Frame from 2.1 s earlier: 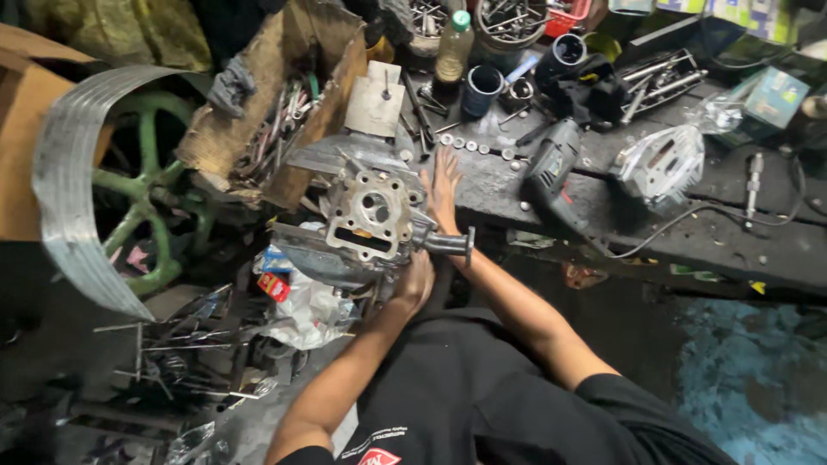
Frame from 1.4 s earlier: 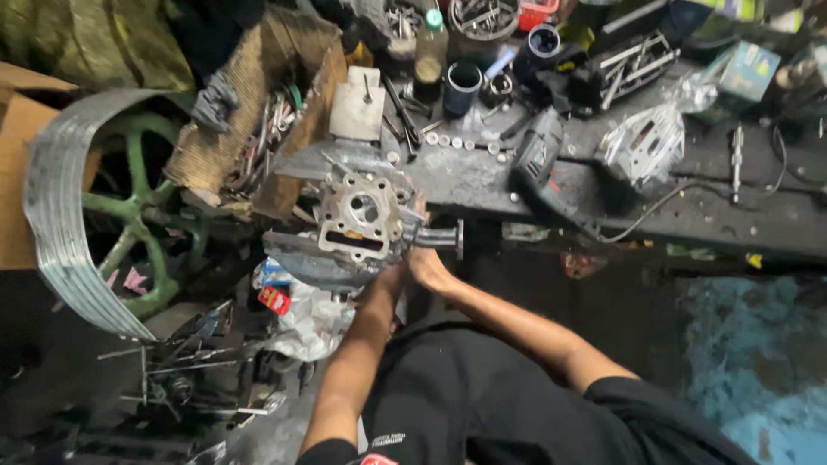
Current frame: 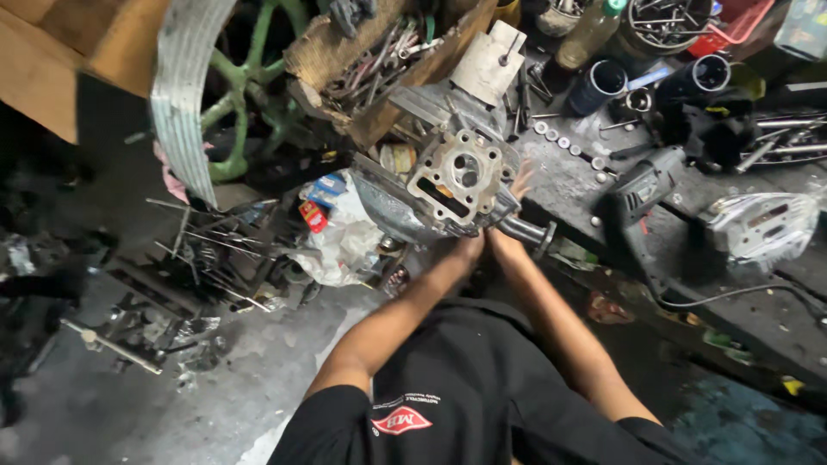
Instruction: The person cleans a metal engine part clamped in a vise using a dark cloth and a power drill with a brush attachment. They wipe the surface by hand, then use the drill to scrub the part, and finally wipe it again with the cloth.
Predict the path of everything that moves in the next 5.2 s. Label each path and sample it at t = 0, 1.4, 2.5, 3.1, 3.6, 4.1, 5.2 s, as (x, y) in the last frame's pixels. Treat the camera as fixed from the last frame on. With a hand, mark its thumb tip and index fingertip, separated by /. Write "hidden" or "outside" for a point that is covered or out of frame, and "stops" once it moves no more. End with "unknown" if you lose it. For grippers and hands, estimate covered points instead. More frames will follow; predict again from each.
right hand: (484, 180)/(516, 159) (495, 176)/(532, 151) (496, 187)/(525, 159) (486, 176)/(530, 146) (488, 158)/(541, 122) (498, 137)/(533, 110) (466, 262)/(474, 261)

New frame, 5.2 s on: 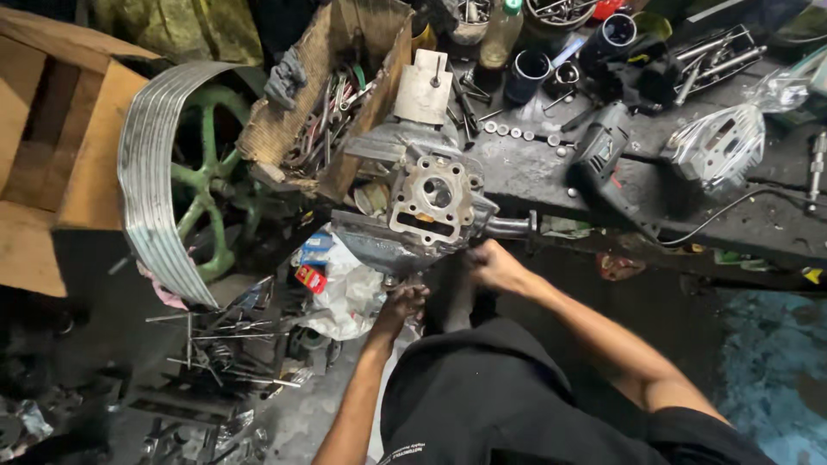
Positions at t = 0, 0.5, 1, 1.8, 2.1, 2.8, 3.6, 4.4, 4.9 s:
dark cloth: (637, 76) (637, 76) (637, 76) (637, 76) (637, 76) (637, 76) (637, 76) (637, 76) (639, 53)
thin dark tube: hidden hidden hidden (521, 202) (531, 129) stops
engine valve: (430, 186) (430, 186) (430, 186) (430, 186) (430, 186) (430, 186) (437, 175) (423, 249) (416, 292)
left hand: (410, 289)/(423, 289) (425, 294)/(433, 289) (413, 287)/(427, 285) (452, 297)/(460, 295) (499, 304)/(507, 298) (486, 312)/(489, 297) (446, 216)/(445, 179) (228, 325)/(235, 282) (412, 288)/(425, 272)
right hand: (466, 272)/(473, 269) (456, 252)/(461, 254) (465, 270)/(462, 261) (518, 230)/(521, 215) (592, 196)/(602, 140) (521, 174)/(477, 181) (526, 184)/(476, 185) (539, 167)/(517, 162) (614, 75)/(635, 59)

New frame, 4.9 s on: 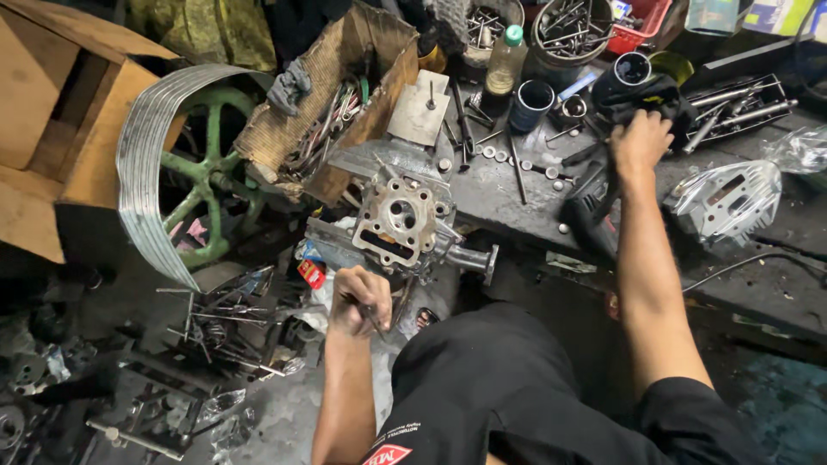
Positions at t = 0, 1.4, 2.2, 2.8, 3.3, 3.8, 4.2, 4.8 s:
dark cloth: (646, 103) (557, 256) (568, 270) (563, 307) (807, 352) (739, 332) (779, 301) (817, 317)
engine valve: (368, 316) (570, 272) (586, 273) (599, 289) hidden hidden hidden hidden
left hand: (350, 316)/(367, 302) (538, 277)/(531, 259) (543, 281)/(534, 263) (566, 282)/(578, 246) (588, 336)/(623, 321) (618, 305)/(629, 285) (587, 342)/(602, 327) (544, 330)/(563, 277)
right hand: (614, 124)/(637, 111) (529, 255)/(521, 237) (543, 246)/(538, 225) (552, 259)/(546, 235) outside (739, 285)/(754, 243) outside (801, 287)/(826, 240)

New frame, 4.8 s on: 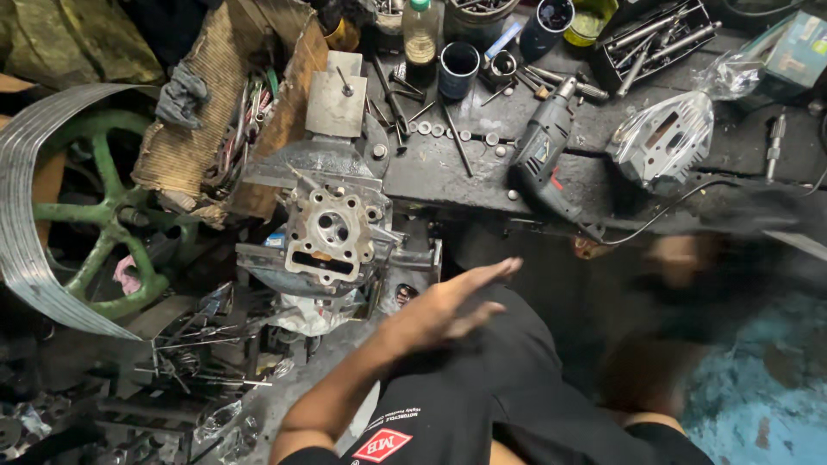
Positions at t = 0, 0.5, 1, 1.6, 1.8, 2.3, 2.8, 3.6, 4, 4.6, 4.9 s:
dark cloth: (743, 265) (664, 251) (541, 242) (537, 242) (542, 226) (530, 266) (524, 265) (579, 275) (543, 312) (485, 325) (502, 291)
engine valve: hidden hidden (511, 282) (512, 264) (511, 271) (494, 251) (486, 233) (329, 110) (328, 101) hidden hidden
left hand: (496, 315)/(504, 263) (518, 325)/(531, 302) (503, 326)/(504, 309) (525, 344)/(536, 324) (511, 342)/(527, 332) (490, 272)/(488, 272) (484, 269)/(490, 259) (326, 101)/(315, 86) (352, 130)/(328, 81) (422, 330)/(414, 324) (419, 356)/(419, 324)
right hand: (723, 250)/(743, 197) (665, 254)/(672, 198) (504, 242)/(489, 206) (510, 232)/(493, 197) (547, 202)/(529, 164) (468, 236)/(476, 224) (472, 233)/(469, 209) (622, 277)/(592, 257) (586, 330)/(546, 316) (520, 275)/(499, 289) (510, 280)/(499, 266)

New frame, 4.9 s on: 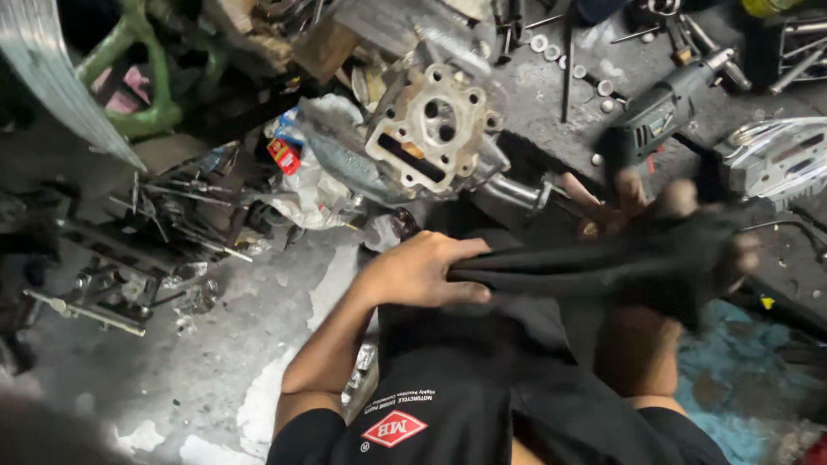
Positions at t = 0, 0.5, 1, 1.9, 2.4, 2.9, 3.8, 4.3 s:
dark cloth: (620, 265) (463, 135) (538, 196) (531, 219) (517, 188) (495, 275) (497, 241) (511, 217)
left hand: (479, 296)/(485, 263) (499, 275)/(508, 254) (483, 274)/(494, 248) (507, 282)/(521, 261) (495, 267)/(499, 248) (459, 303)/(460, 272) (501, 288)/(501, 275) (495, 280)/(498, 257)
right hand: (653, 258)/(642, 238) (446, 177)/(448, 129) (539, 101)/(498, 95) (522, 126)/(484, 78) (468, 132)/(447, 128) (527, 312)/(527, 293) (478, 161)/(456, 119) (536, 140)/(480, 141)

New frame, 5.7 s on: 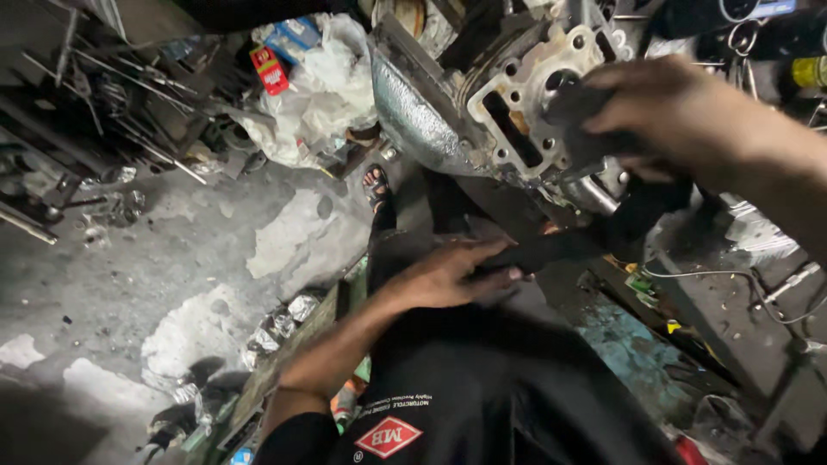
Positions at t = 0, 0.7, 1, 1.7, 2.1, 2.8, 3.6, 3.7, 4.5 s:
dark cloth: (620, 207) (570, 247) (542, 230) (558, 227) (550, 230) (556, 226) (612, 187) (714, 177) (745, 67)
left hand: (513, 281)/(524, 243) (532, 280)/(536, 257) (499, 267)/(501, 242) (514, 257)/(521, 236) (533, 260)/(543, 233) (497, 272)/(489, 240) (605, 305)/(611, 205) (643, 327)/(686, 226) (605, 277)/(625, 254)
right hand: (580, 128)/(570, 112) (627, 175)/(622, 157) (593, 167)/(577, 128) (591, 162)/(575, 109) (608, 149)/(585, 93) (607, 164)/(580, 111) (640, 270)/(659, 218) (710, 219)/(757, 175) outside

